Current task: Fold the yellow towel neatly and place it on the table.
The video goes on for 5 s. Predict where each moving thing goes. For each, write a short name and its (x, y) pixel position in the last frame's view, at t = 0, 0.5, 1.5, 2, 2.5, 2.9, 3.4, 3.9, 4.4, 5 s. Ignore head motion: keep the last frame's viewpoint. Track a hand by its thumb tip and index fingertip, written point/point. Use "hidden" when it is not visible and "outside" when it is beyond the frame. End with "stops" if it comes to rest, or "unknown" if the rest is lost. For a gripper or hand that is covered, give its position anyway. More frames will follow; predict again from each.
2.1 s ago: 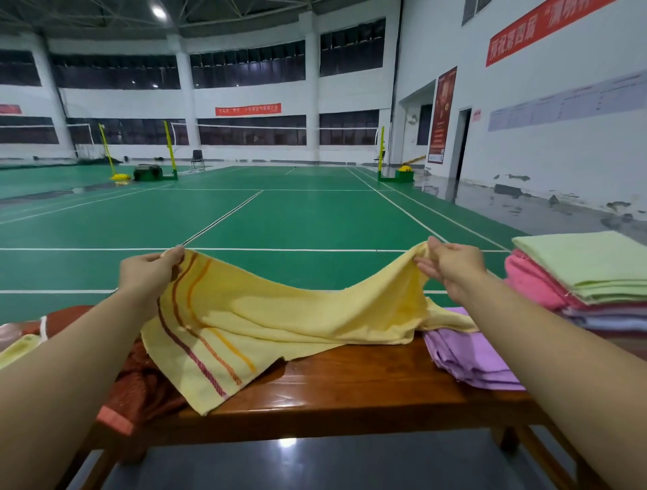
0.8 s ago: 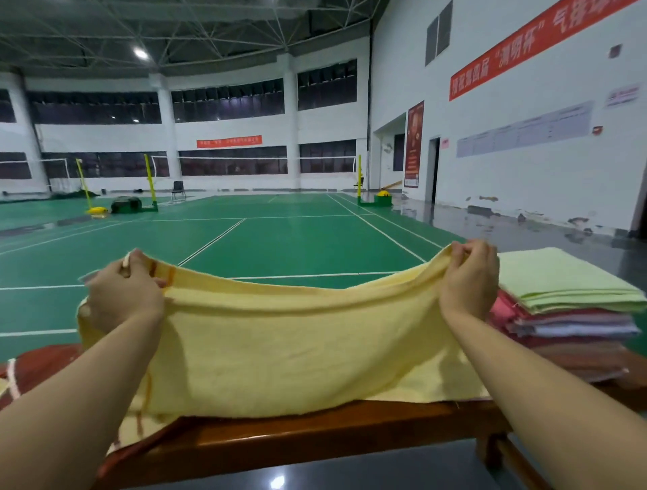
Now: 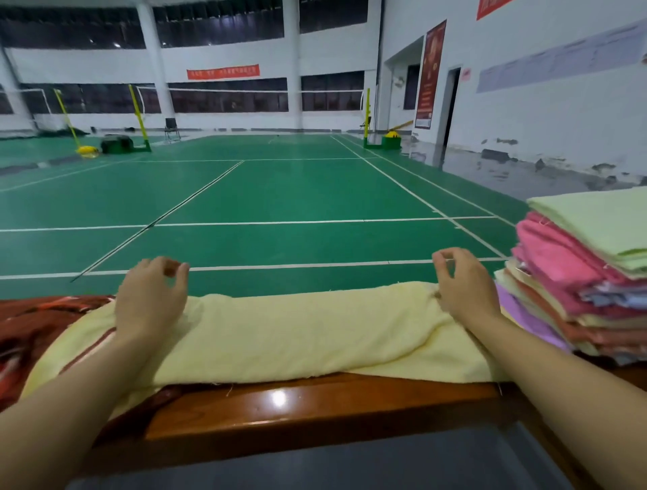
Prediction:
yellow striped towel: (303, 336) (301, 333) (310, 372) (258, 366) (304, 362) (306, 355) (300, 353) (291, 355) (246, 361) (218, 391)
left hand: (186, 263)/(177, 267) (162, 390)/(133, 395) (162, 408)/(100, 456) (438, 362)/(426, 364) (554, 344)/(507, 344) (521, 341)/(507, 343) (507, 320)/(508, 335) (486, 324)/(488, 314) (335, 278)/(344, 280) (105, 315)/(116, 349)
right hand: (437, 254)/(436, 260) (407, 380)/(413, 372) (467, 393)/(475, 408) (514, 322)/(507, 333) (512, 288)/(504, 300) (469, 256)/(466, 268) (433, 284)/(457, 289) (442, 259)/(445, 253) (344, 226)/(349, 224) (130, 262)/(152, 252)

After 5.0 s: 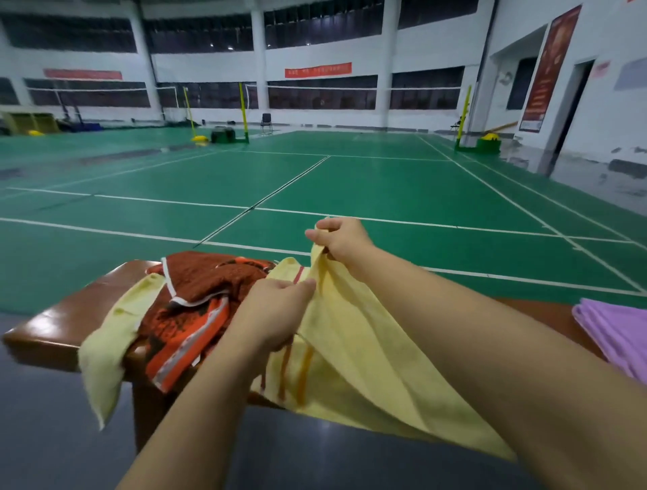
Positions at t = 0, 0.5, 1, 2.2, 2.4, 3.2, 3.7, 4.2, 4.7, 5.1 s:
yellow striped towel: (364, 364) (331, 358) (376, 348) (526, 301) (592, 310) (504, 358) (512, 359) (580, 354) (549, 364) (512, 350)
left hand: (311, 274)/(310, 305) (267, 313)/(234, 343) (284, 280)/(259, 295) (298, 197)/(317, 219) (347, 189)/(357, 209) (367, 301)/(352, 291) (467, 332)/(448, 305) (527, 330)/(505, 303) (389, 278)/(389, 292) (430, 290)/(396, 316)
right hand: (305, 233)/(316, 228) (294, 223)/(293, 233) (428, 296)/(445, 310) (611, 222)/(592, 247) outside/(635, 227) (548, 342)/(561, 308) (565, 352)/(557, 331) (643, 326)/(638, 300) (477, 285)/(475, 260) (516, 314)/(540, 331)

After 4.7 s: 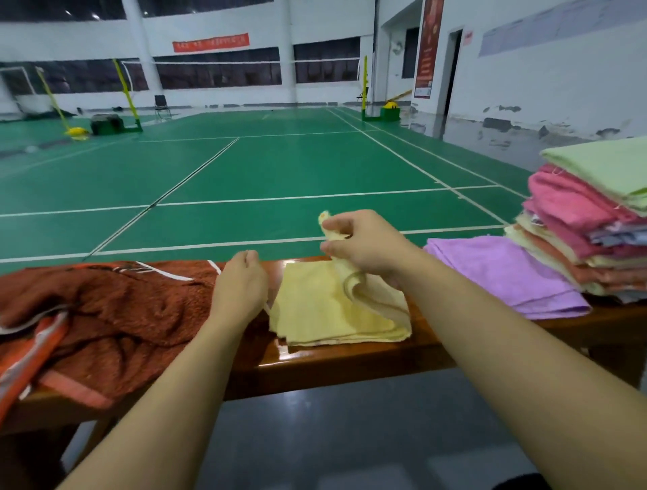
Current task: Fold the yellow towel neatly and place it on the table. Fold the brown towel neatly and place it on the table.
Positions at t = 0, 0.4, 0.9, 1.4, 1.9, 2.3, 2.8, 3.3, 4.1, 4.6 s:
yellow striped towel: (339, 303) (337, 296) (375, 273) (481, 265) (478, 269) (497, 268) stops
brown towel with orange patterned band: (106, 321) (106, 321) (106, 321) (106, 321) (106, 321) (106, 321) (98, 321) (193, 315) (286, 321) (278, 321)
left hand: (250, 254)/(258, 267) (293, 258)/(271, 289) (345, 238)/(325, 250) (454, 249)/(431, 244) (441, 255)/(426, 238) (301, 264)/(284, 252) (209, 276)/(190, 287) (315, 281)/(309, 262) (245, 288)/(226, 302) (257, 249)/(249, 268)
right hand: (320, 245)/(324, 222) (368, 263)/(389, 274) (412, 242)/(421, 242) (520, 246)/(513, 233) (473, 243)/(472, 231) (332, 262)/(334, 253) (234, 285)/(244, 294) (367, 234)/(359, 229) (335, 284)/(348, 272) (293, 267)/(299, 277)

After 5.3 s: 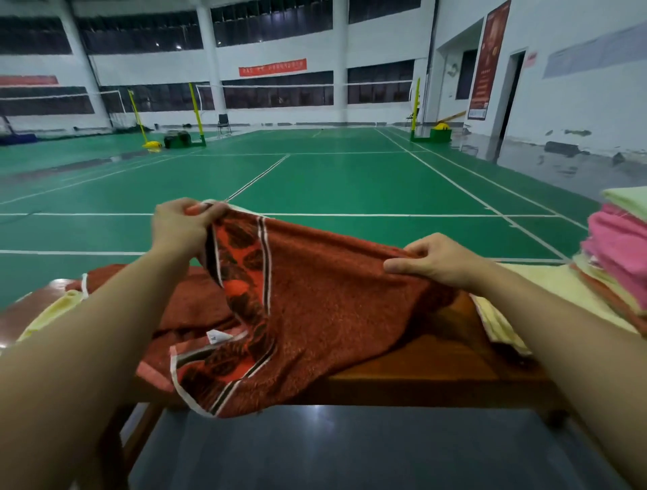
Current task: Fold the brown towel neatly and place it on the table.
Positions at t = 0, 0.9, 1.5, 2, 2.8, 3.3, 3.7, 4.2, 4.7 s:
brown towel with orange patterned band: (308, 303) (339, 281) (375, 204) (478, 138) (381, 320) (368, 342) (390, 345) (387, 335) (399, 330)
left hand: (227, 203)/(212, 219) (200, 209)/(195, 218) (181, 107)/(180, 130) (28, 4)/(53, 46) (205, 218)/(198, 231) (244, 265)/(217, 267) (417, 253)/(412, 257) (613, 309)/(577, 310) (606, 312)/(578, 314)
right hand: (384, 267)/(399, 278) (500, 211)/(505, 219) (564, 100)/(592, 120) outside (487, 223)/(509, 230) (459, 251)/(479, 252) (493, 254)/(514, 265) (519, 261)/(514, 255) (528, 261)/(523, 255)

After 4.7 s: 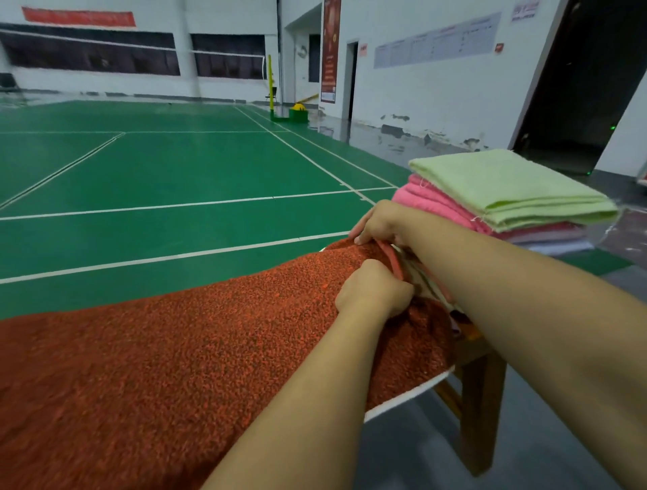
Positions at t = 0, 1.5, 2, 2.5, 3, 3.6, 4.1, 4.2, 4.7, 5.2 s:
brown towel with orange patterned band: (217, 364) outside outside (31, 436) (9, 439) (5, 421) outside (13, 355) (37, 331) (111, 326)
left hand: (418, 288)/(399, 293) outside outside outside outside outside outside outside outside outside
right hand: (357, 242)/(353, 236) outside outside (134, 316)/(154, 317) (139, 315)/(170, 329) (178, 292)/(170, 288) (208, 224)/(206, 220) (211, 223)/(211, 221) (257, 210)/(255, 198) (244, 261)/(264, 209)

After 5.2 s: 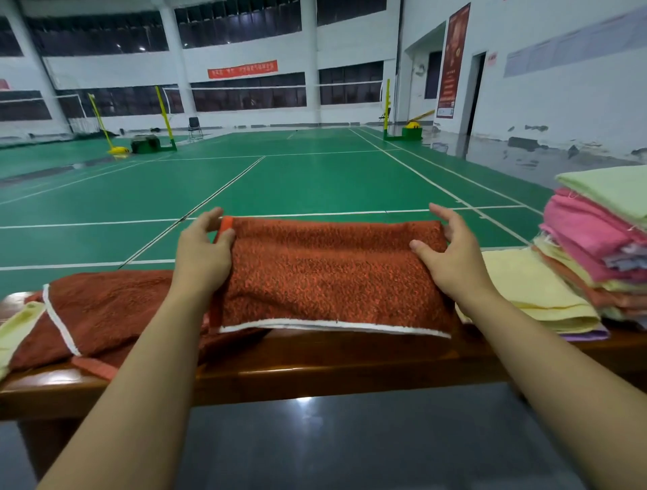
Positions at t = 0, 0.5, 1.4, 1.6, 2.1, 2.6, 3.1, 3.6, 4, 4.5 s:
brown towel with orange patterned band: (329, 275) (338, 315) (367, 330) (365, 332) (365, 334) (369, 331) (377, 324) (387, 317) (381, 300) (377, 276)
left hand: (232, 232)/(222, 212) (330, 298)/(300, 297) (349, 282)/(346, 267) (348, 282)/(318, 282) (359, 301)/(356, 275) (343, 297)/(316, 308) (352, 282)/(327, 285) (366, 281)/(361, 287) (346, 244)/(322, 226) (342, 221)/(335, 207)
right hand: (411, 245)/(429, 209) (359, 304)/(354, 291) (384, 287)/(387, 288) (362, 300)/(349, 289) (367, 308)/(369, 287) (395, 301)/(421, 305) (402, 277)/(416, 270) (417, 272)/(407, 269) (411, 253)/(415, 240) (405, 237)/(422, 205)

